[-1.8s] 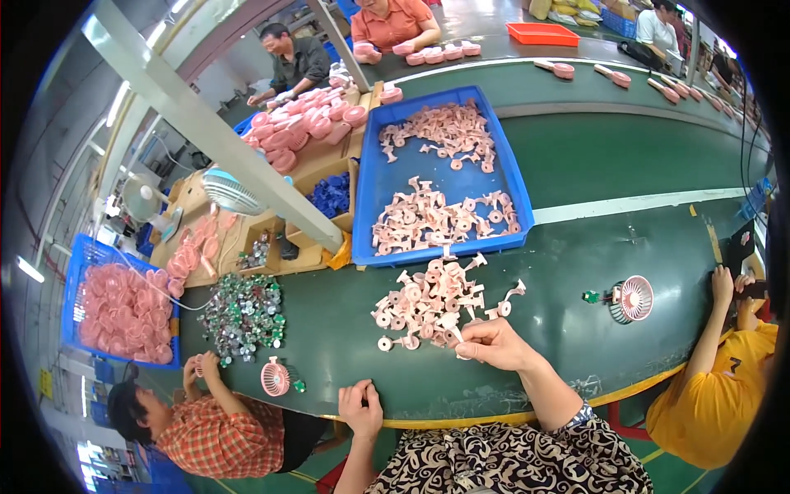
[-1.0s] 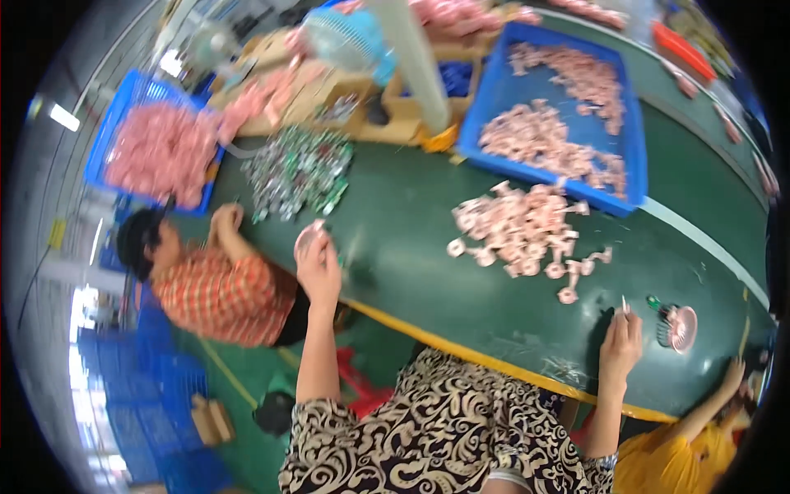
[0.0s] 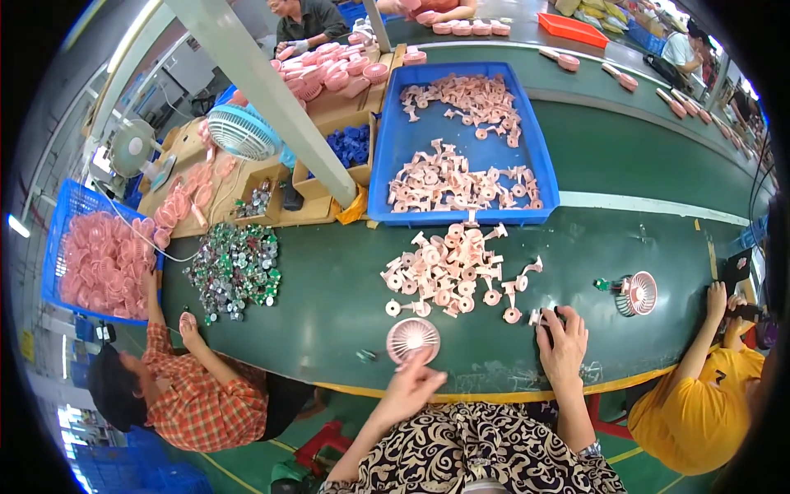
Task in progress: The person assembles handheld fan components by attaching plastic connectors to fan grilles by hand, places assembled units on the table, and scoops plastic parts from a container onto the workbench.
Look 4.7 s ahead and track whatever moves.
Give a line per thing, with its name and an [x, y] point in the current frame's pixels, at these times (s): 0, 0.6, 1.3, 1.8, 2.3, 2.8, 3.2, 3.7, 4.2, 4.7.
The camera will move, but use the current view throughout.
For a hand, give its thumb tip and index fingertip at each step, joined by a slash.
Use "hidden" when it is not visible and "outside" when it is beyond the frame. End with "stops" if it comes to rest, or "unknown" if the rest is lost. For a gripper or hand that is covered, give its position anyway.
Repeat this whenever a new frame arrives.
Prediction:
pink fan grille with motor: [412, 341] [452, 344] [458, 350] [461, 350] [468, 356] [469, 357] [466, 354] [506, 351] [670, 310] [670, 310]
pink fan grille with motor: hidden hidden [272, 336] [272, 336] [272, 336] [272, 336] [272, 336] [272, 336] [272, 336] [403, 338]
pink plastic connector: [538, 317] [544, 317] [545, 316] [546, 309] [466, 357] hidden hidden hidden hidden hidden
left hand: [438, 378]/[428, 347] [432, 373]/[414, 332] [427, 353]/[422, 344] [433, 352]/[427, 346] [430, 361]/[429, 356] [432, 361]/[432, 362] [448, 350]/[431, 338] [415, 337]/[404, 323] [261, 341]/[243, 328] [414, 375]/[412, 358]
right hand: [543, 330]/[548, 312] [548, 329]/[555, 319] [548, 331]/[556, 317] [550, 331]/[558, 317] [476, 364]/[481, 348] [468, 361]/[469, 351] [469, 361]/[469, 352] [495, 380]/[502, 350] [543, 318]/[553, 307] [519, 322]/[523, 318]

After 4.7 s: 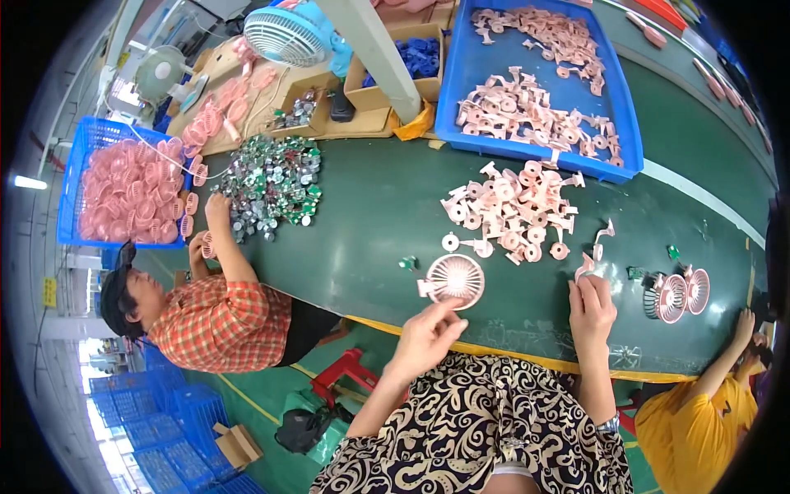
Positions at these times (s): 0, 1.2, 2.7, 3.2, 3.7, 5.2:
pink fan grille with motor: [454, 282] [500, 300] [500, 300] [554, 306] [687, 298] [687, 298]
pink plastic connector: [585, 267] [527, 301] hidden hidden hidden hidden
left hand: [455, 322]/[455, 304] [455, 294]/[456, 290] [482, 288]/[467, 264] [471, 279]/[461, 261] [455, 298]/[452, 280] [299, 273]/[292, 259]
right hand: [574, 283]/[579, 280] [518, 309]/[531, 292] [498, 304]/[503, 303] [539, 332]/[553, 310] [608, 268]/[620, 260] [592, 239]/[596, 233]

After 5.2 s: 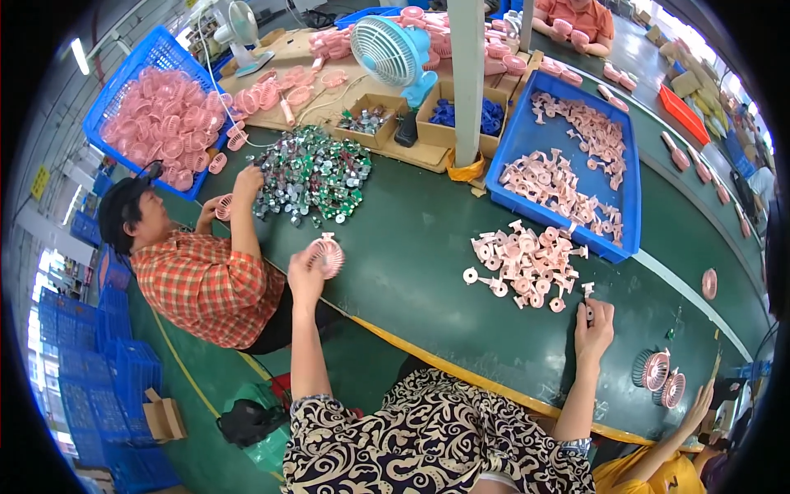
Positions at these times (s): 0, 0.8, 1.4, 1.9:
pink fan grille with motor: [325, 257] [467, 309] [499, 337] [500, 338]
pink plastic connector: [588, 300] [590, 299] [527, 327] hidden
left hand: [319, 258]/[317, 244] [437, 314]/[437, 299] [465, 334]/[466, 331] [466, 336]/[468, 331]
right hand: [586, 306]/[591, 302] [583, 311]/[593, 303] [513, 342]/[523, 329] [500, 343]/[510, 332]

